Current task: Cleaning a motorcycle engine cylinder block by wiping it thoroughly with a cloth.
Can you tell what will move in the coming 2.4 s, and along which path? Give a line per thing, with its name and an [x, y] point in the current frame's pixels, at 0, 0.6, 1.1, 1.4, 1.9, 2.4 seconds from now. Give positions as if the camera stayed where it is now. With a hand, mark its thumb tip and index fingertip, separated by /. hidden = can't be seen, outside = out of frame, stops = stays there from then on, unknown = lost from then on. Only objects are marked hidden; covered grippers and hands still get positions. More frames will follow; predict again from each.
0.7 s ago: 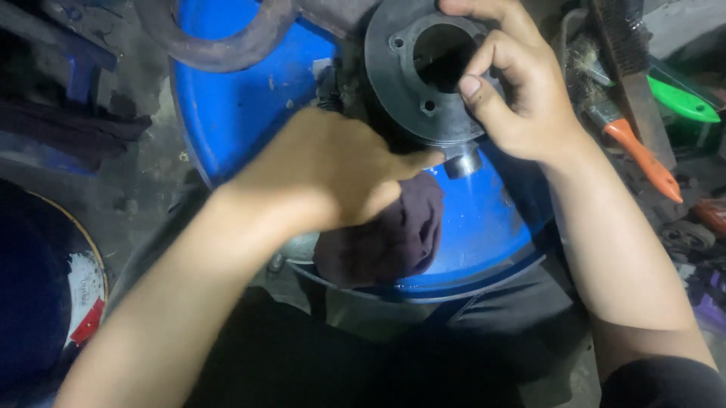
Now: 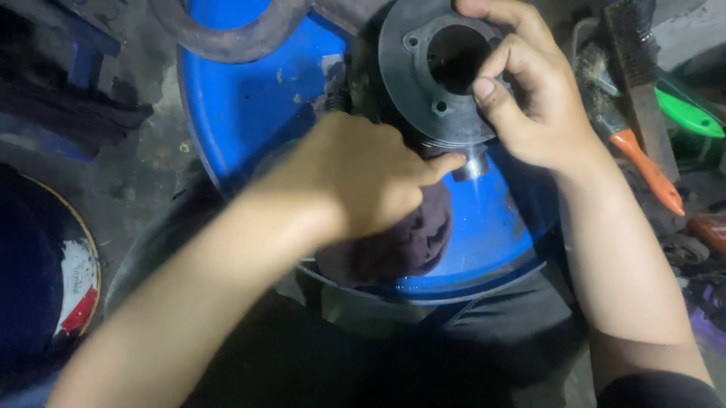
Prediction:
left hand: [411, 170]/[463, 157] [346, 152]/[405, 149] [392, 123]/[435, 102] [394, 143]/[453, 112] [402, 154]/[458, 132] [385, 145]/[449, 128]
right hand: [484, 81]/[484, 89] [482, 79]/[485, 88] [479, 82]/[483, 89] [503, 93]/[483, 84] [465, 176]/[475, 89] [451, 157]/[480, 90]

